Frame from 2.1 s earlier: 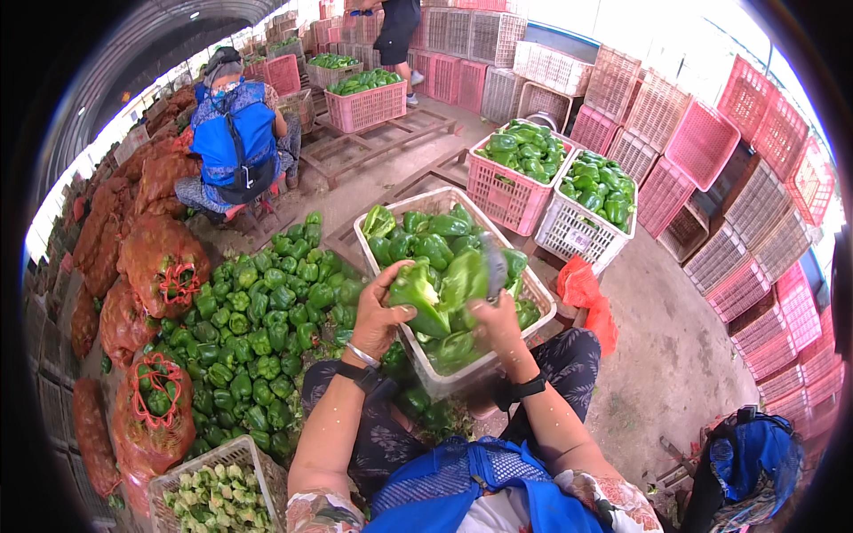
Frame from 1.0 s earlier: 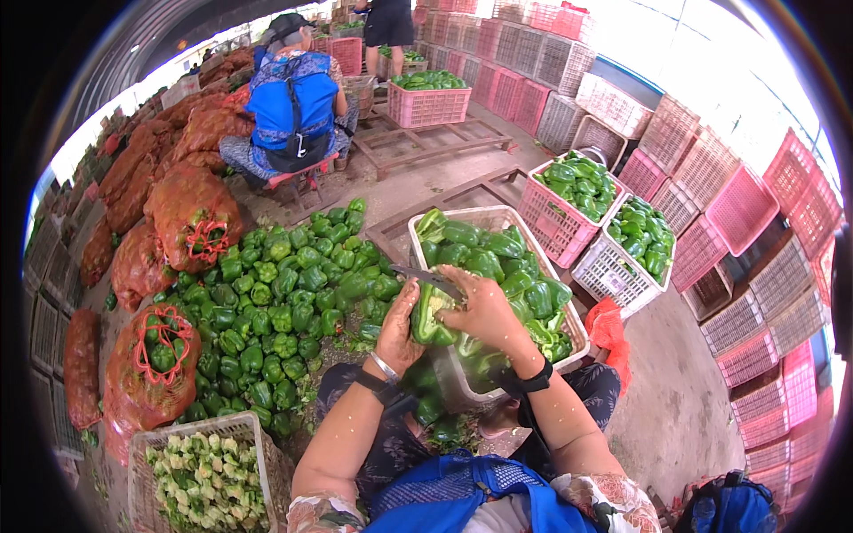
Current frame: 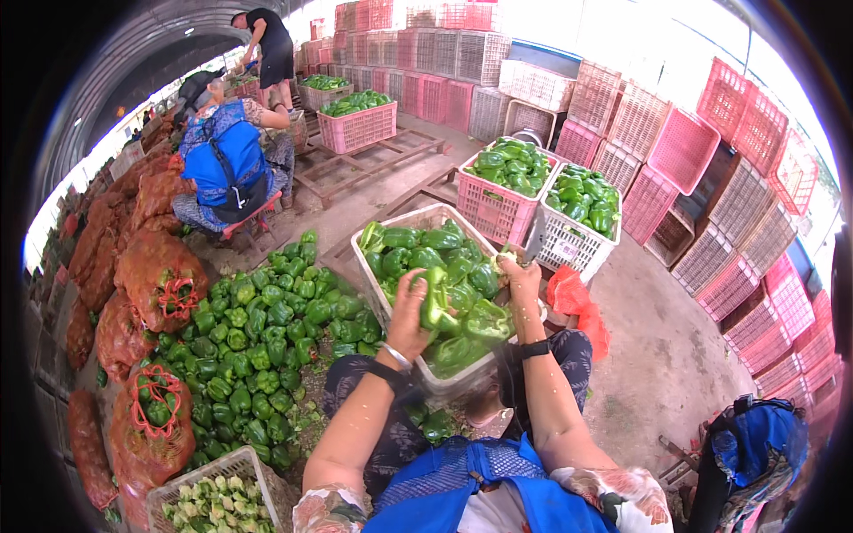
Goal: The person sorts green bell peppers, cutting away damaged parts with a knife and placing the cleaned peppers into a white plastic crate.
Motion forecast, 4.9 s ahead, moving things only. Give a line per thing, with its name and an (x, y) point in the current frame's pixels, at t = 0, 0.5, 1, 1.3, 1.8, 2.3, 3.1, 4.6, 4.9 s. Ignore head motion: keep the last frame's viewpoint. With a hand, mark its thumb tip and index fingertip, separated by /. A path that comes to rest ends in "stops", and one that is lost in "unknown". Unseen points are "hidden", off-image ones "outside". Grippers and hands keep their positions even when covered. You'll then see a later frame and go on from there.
knife: (534, 239) (566, 271) (540, 269) (441, 322) (215, 432) (462, 242) (490, 258) (425, 317) (482, 321)
green bell pepper half: (435, 300) (404, 217) (449, 251) hidden hidden hidden hidden hidden hidden
pale pepper core: (505, 261) (536, 286) (521, 293) (495, 286) outside hidden hidden hidden hidden
left hand: (419, 283)/(424, 273) (410, 225)/(400, 201) (454, 261)/(451, 246) (362, 332)/(359, 313) (329, 450)/(330, 449) (313, 424)/(314, 422) (292, 351)/(281, 348) (403, 322)/(383, 303) (382, 306)/(374, 282)
right hand: (497, 260)/(501, 252) (537, 288)/(535, 276) (522, 294)/(502, 277) (510, 269)/(497, 266) (249, 457)/(231, 443) (448, 284)/(447, 269) (474, 310)/(484, 292) (437, 338)/(432, 320) (471, 329)/(471, 316)

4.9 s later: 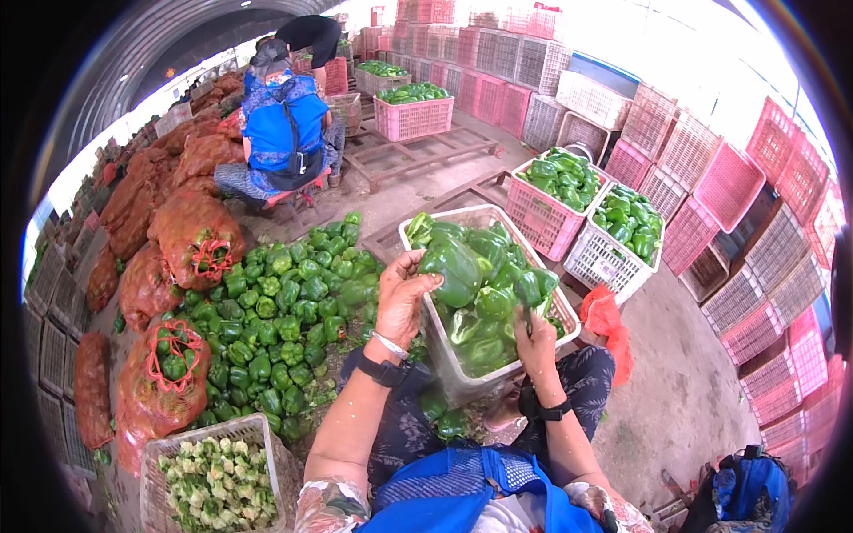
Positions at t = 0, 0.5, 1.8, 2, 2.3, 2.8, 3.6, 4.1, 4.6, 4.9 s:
knife: (526, 316) (524, 270) (476, 303) (500, 296) (530, 281) (602, 278) (469, 222) (360, 242) (492, 257) (461, 274)
green bell pepper: (449, 270) (463, 310) (473, 329) (478, 324) (485, 318) (459, 216) hidden hidden hidden hidden
pale pepper core: hidden hidden hidden hidden (503, 301) (572, 289) (442, 263) hidden hidden hidden
left hand: (436, 280)/(432, 257) (449, 303)/(461, 282) (471, 315)/(475, 307) (475, 318)/(482, 307) (487, 316)/(489, 302) (478, 219)/(473, 211) (359, 384)/(365, 389) (301, 389)/(297, 393) (269, 365)/(261, 374) (275, 370)/(273, 374)
right hand: (515, 321)/(516, 309) (502, 301)/(499, 287) (479, 334)/(485, 315) (485, 324)/(490, 313) (500, 307)/(504, 306) (570, 294)/(576, 290) (446, 256)/(442, 242) (354, 287)/(342, 267) (475, 284)/(473, 277) (443, 303)/(441, 292)

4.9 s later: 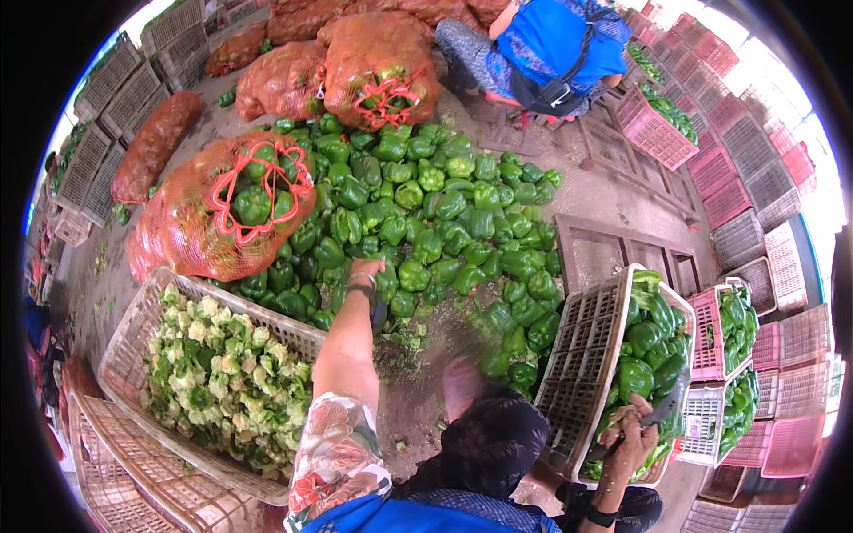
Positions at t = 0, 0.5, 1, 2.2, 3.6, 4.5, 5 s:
knife: (666, 405) (615, 351) (639, 401) (698, 481) (700, 477) (697, 447) (685, 421)
green bell pepper: (369, 256) (609, 297) (685, 376) (645, 415) (635, 431) hidden hidden
pale pepper core: hidden hidden hidden hidden (702, 499) (687, 515) outside
left hand: (382, 266)/(375, 266) (597, 321)/(611, 265) (668, 403)/(696, 351) (640, 417)/(660, 390) (626, 458)/(648, 414) (642, 460)/(649, 444) (606, 425)/(599, 426)
right hand: (631, 412)/(636, 397) (606, 386)/(615, 367) (630, 429)/(636, 416) (682, 468)/(695, 465) (679, 464)/(682, 463) (677, 453)/(674, 431) (637, 422)/(649, 403)

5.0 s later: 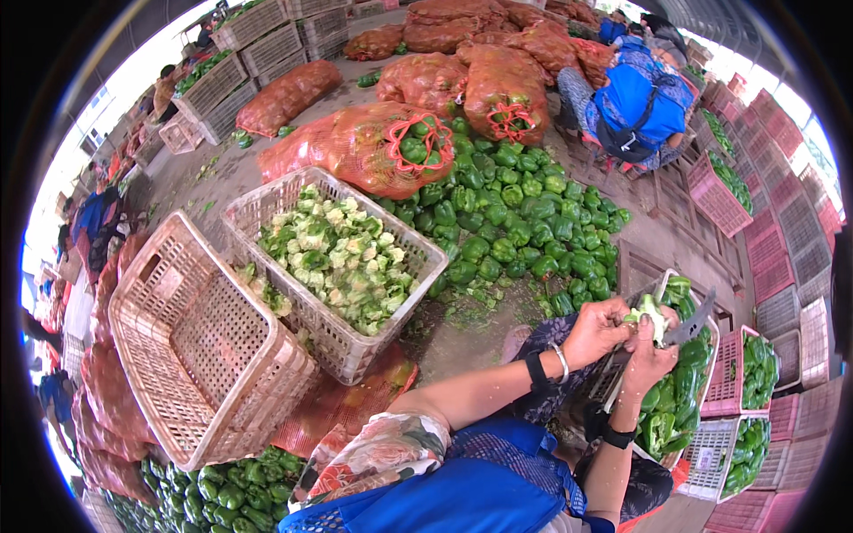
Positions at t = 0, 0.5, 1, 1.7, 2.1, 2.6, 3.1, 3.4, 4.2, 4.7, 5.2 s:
knife: (690, 324) (544, 202) (730, 342) (706, 378) (647, 375) (681, 398) (671, 399) (670, 405) (703, 357) (683, 380) hidden
pale pepper core: (648, 318) (364, 260) hidden hidden hidden hidden hidden hidden hidden hidden hidden
green bell pepper: hidden hidden hidden hidden hidden hidden hidden (585, 320) (679, 336) (696, 341) (687, 378)
left hand: (633, 330)/(629, 329) (636, 345)/(639, 328) (363, 225)/(352, 208) (399, 239)/(395, 233) (481, 221)/(476, 222) (543, 275)/(544, 270) (589, 333)/(600, 316) (580, 334)/(588, 312) (656, 356)/(696, 312) (680, 359)/(704, 319) (669, 388)/(702, 355)
right hand: (655, 317)/(664, 308) (524, 258)/(522, 226) (698, 345)/(704, 330) (678, 377)/(689, 362) (640, 401)/(650, 387) (661, 409)/(669, 399) (649, 408)/(655, 399) (651, 411)/(657, 401) (680, 364)/(683, 349) (672, 393)/(693, 375) (668, 396)/(668, 397)

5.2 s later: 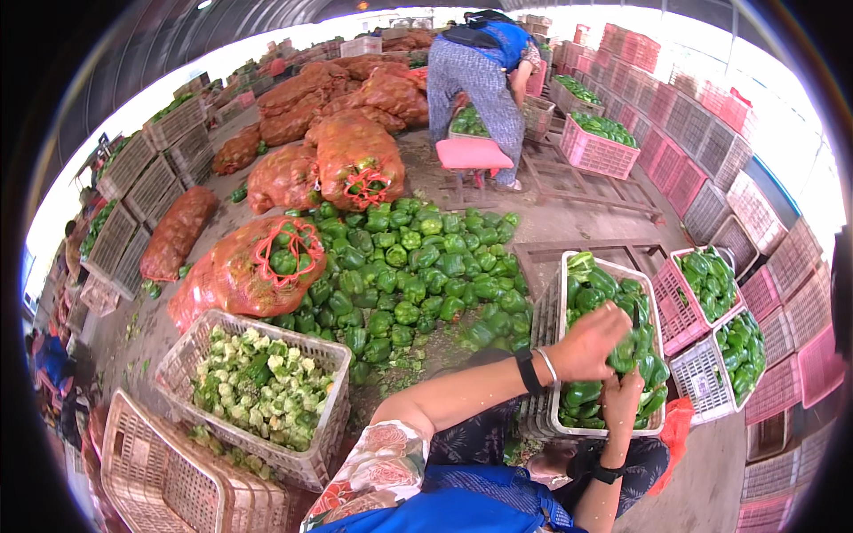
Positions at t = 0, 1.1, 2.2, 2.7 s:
knife: hidden (662, 369) (637, 260) hidden
green bell pepper: (626, 346) (633, 367) (560, 319) (587, 371)
left hand: (610, 368)/(627, 322) (611, 380)/(628, 347) (548, 300)/(564, 298) (595, 349)/(597, 333)
right hand: (617, 372)/(618, 371) (620, 396)/(642, 375) (627, 288)/(635, 291) (593, 357)/(610, 330)

